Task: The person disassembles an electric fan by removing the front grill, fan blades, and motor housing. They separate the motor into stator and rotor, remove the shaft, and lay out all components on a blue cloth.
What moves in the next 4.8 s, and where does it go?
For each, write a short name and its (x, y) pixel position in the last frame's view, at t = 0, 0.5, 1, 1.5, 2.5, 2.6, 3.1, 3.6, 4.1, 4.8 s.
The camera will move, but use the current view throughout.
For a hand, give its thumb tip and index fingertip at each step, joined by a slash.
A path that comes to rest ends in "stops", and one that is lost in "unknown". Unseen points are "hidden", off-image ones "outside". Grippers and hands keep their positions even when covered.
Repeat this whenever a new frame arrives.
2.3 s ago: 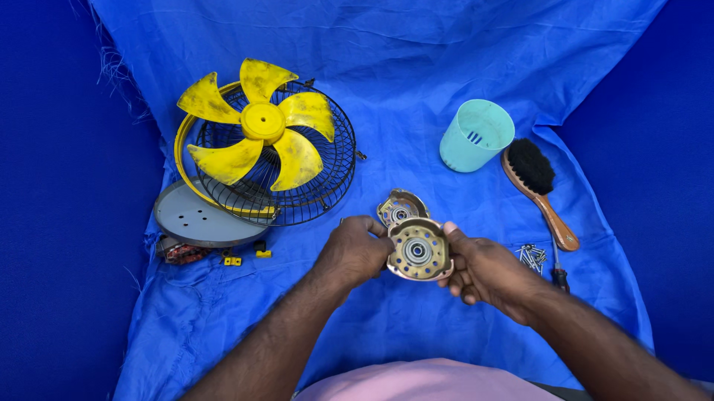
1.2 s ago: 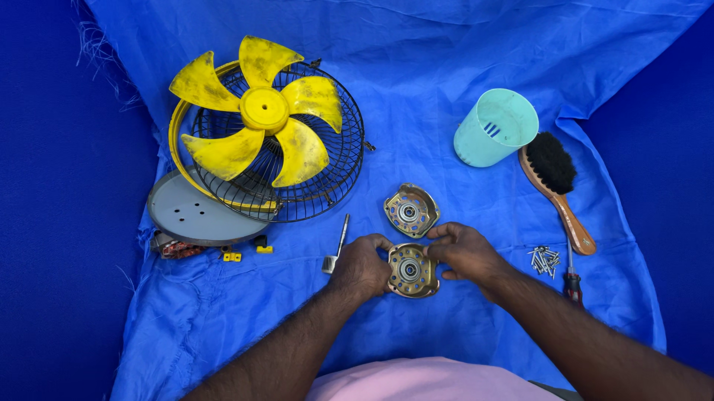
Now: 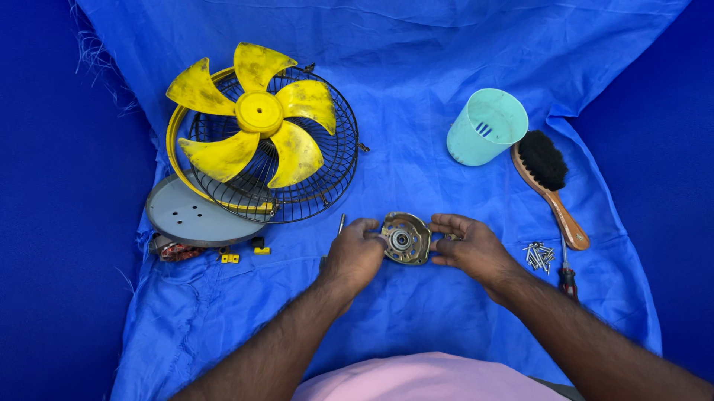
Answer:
brass motor end cover with bearing: (452, 236) (454, 279) stops
brass motor end cover with bearing: (405, 238) (399, 267) (389, 274) (386, 281) (380, 275) (380, 275) (380, 275) (380, 275) (380, 275) hidden
metal rotor with shaft: (325, 264) (325, 264) (325, 264) (325, 264) (334, 272) (333, 272) (331, 275) (318, 280) (313, 273) (334, 271)
round grey base plate: (205, 209) (205, 209) (205, 209) (205, 209) (205, 209) (205, 209) (205, 209) (205, 209) (205, 209) (187, 208)
left hand: (379, 239)/(375, 226) (366, 284)/(359, 258) (371, 289)/(371, 269) (366, 290)/(363, 272) (336, 283)/(323, 301) (329, 282)/(319, 292) (238, 282)/(233, 277) (246, 289)/(250, 284) (213, 256)/(238, 269) (180, 261)/(191, 259)
right hand: (435, 242)/(436, 218) (443, 252)/(441, 225) (427, 281)/(427, 248) (426, 279)/(426, 247) (343, 307)/(339, 276) (341, 305)/(344, 274) (322, 315)/(303, 279) (305, 294)/(301, 282) (297, 296)/(282, 272) (304, 285)/(298, 265)

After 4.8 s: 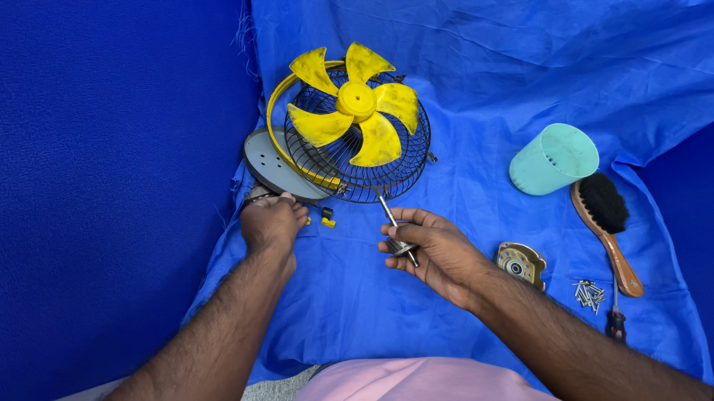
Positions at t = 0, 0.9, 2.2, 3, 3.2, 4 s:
metal rotor with shaft: (402, 244) (416, 251) (430, 255) (427, 254) (427, 255) (445, 232)
round grey base plate: (288, 165) (291, 162) (296, 160) (311, 166) stops
small yellow two-hole tab: hidden (348, 255) (360, 265) stops
small yellow two-hole tab: (328, 223) (355, 239) (366, 253) stops
small black cylinder with wire: (327, 212) (327, 212) (327, 212) (344, 214) (359, 207) hidden
left hand: (288, 197)/(294, 199) (334, 247)/(324, 223) (331, 237)/(307, 193) (333, 234)/(331, 223) (323, 230)/(320, 222) (362, 188)/(358, 195)
right hand: (394, 231)/(387, 218) (411, 239)/(404, 224) (422, 246)/(417, 230) (420, 247)/(416, 231) (421, 245)/(415, 230) (430, 212)/(434, 209)

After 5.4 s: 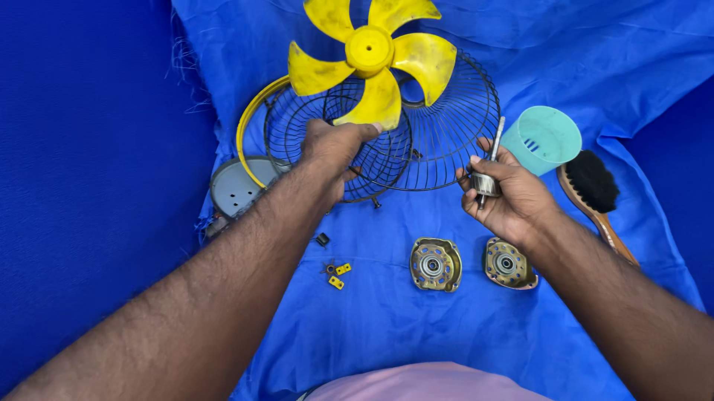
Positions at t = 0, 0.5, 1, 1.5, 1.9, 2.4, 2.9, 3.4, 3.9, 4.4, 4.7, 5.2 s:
metal rotor with shaft: (485, 183) (517, 212) (424, 223) (409, 201) (417, 192) (414, 197) (405, 188) (400, 167) (402, 154) (489, 157) (468, 184) (430, 179)
yellow five-blade fan propeller: (369, 49) (399, 106) (347, 127) (347, 127) (356, 125) (347, 125) (335, 96) (321, 80) (322, 61) (413, 94) (393, 128) (335, 82)
black wire fan grill with clips: (338, 136) (338, 136) (338, 136) (338, 133) (354, 130) (344, 132) (325, 97) (312, 80) (312, 64) (414, 100) (393, 133) (329, 86)
black domed wire fan grill: (430, 117) (470, 148) stops
curved yellow plastic bracket: (242, 128) (242, 128) (242, 128) (242, 128) (260, 130) (250, 130) (226, 107) (199, 71) (203, 103) (271, 95) (267, 112) (229, 106)
left hand: (375, 130)/(348, 126) (403, 162)/(393, 146) (297, 168)/(281, 173) (298, 139)/(286, 154) (306, 160)/(304, 172) (305, 188)/(306, 183) (295, 168)/(292, 161) (283, 147)/(267, 148) (282, 165)/(269, 159) (331, 158)/(328, 153) (326, 165)/(326, 160) (297, 172)/(294, 166)
right hand: (475, 161)/(481, 143) (510, 194)/(509, 195) (408, 207)/(401, 191) (397, 187)/(388, 180) (404, 163)/(408, 178) (395, 178)/(392, 189) (389, 165)/(376, 178) (377, 145)/(363, 165) (384, 130)/(375, 140) (474, 137)/(475, 145) (453, 163)/(451, 173) (412, 162)/(387, 175)

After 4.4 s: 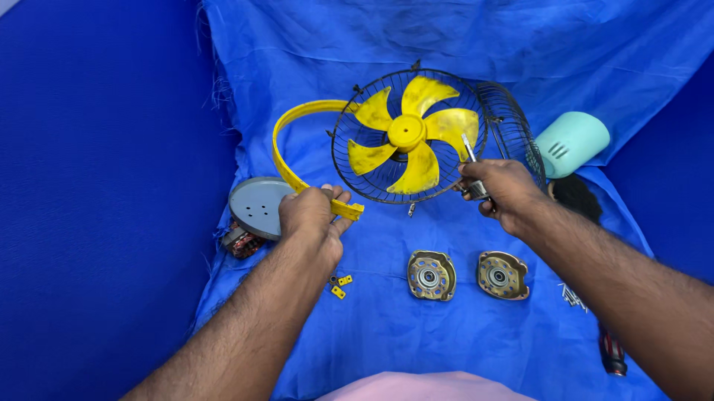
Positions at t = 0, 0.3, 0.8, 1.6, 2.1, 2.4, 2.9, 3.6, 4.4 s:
metal rotor with shaft: (479, 188) (460, 214) (423, 209) (443, 202) (450, 198) (444, 199) (517, 215) (513, 240) (501, 230)
yellow five-blade fan propeller: (406, 131) (389, 162) (335, 122) (355, 137) (365, 111) (353, 125) (472, 124) (487, 164) (479, 169)
black wire fan grill with clips: (408, 137) (389, 166) (329, 125) (342, 142) (347, 108) (339, 131) (466, 128) (484, 167) (477, 174)
black domed wire fan grill: (508, 134) (508, 134) (508, 134) (484, 148) (530, 180) (548, 192) (468, 199) stops
curved yellow plastic bracket: (277, 134) (272, 148) (239, 144) (400, 136) (432, 169) (419, 164) (345, 158) (386, 99) (521, 156)
left hand: (330, 190)/(327, 185) (325, 196)/(326, 192) (298, 203)/(296, 197) (390, 222)/(396, 217) (408, 239)/(415, 239) (415, 233)/(421, 229) (370, 215)/(370, 210) (375, 185)/(362, 172) (446, 209)/(468, 193)
right hand: (463, 170)/(465, 178) (446, 194)/(444, 204) (405, 193)/(383, 205) (422, 182)/(422, 195) (430, 176)/(430, 189) (424, 173)/(423, 183) (508, 186)/(503, 192) (508, 219)/(505, 228) (497, 201)/(492, 181)

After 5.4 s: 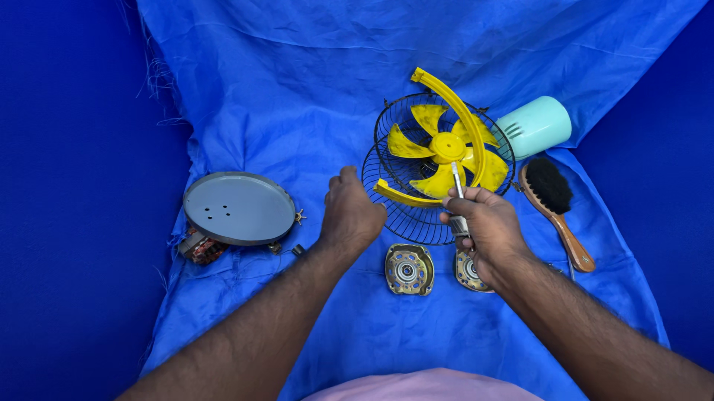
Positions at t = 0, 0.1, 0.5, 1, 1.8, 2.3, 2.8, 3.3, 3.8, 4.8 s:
metal rotor with shaft: (461, 225) (441, 234) (335, 264) (296, 268) (430, 193) (455, 201) (342, 256) (326, 243) (341, 244) (445, 273)
round grey base plate: (240, 208) (240, 208) (214, 216) (225, 217) (389, 125) (427, 145) stops
small tan star-shaped impeller: (299, 216) (299, 216) (299, 216) (299, 216) (299, 216) (299, 216) (299, 216) (295, 219) (318, 218) (393, 216)
left hand: (380, 208)/(350, 171) (352, 208)/(327, 180) (242, 249)/(210, 224) (226, 249)/(206, 237) (395, 152)/(370, 127) (361, 186)/(344, 169) (277, 257)/(267, 229) (272, 227)/(264, 203) (300, 220)/(291, 198) (382, 220)/(391, 221)
right hand: (448, 201)/(451, 196) (422, 212)/(425, 209) (310, 255)/(303, 222) (272, 260)/(263, 241) (418, 174)/(422, 136) (448, 186)/(460, 155) (324, 252)/(325, 205) (308, 232)/(297, 223) (323, 233)/(308, 223) (436, 247)/(423, 235)

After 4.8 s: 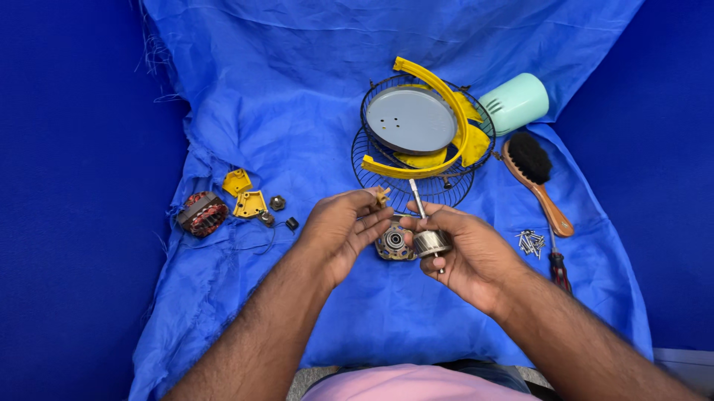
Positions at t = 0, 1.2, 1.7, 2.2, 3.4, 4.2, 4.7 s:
metal rotor with shaft: (432, 242) (491, 206) (484, 204) (486, 203) (488, 200) (474, 177) (474, 157)
small tan star-shaped impeller: (382, 197) (399, 164) (389, 154) (403, 149) (421, 153) (465, 155) (470, 149)
left hand: (371, 194)/(380, 196) (397, 164)/(393, 155) (378, 149)/(391, 150) (390, 143)/(401, 146) (413, 146)/(421, 150) (458, 143)/(472, 151) (475, 164)/(475, 160)
right hand: (423, 217)/(410, 207) (465, 208)/(473, 188) (465, 210)/(468, 181) (465, 213)/(471, 177) (472, 206)/(476, 179) (498, 172)/(470, 171) (500, 165)/(477, 159)

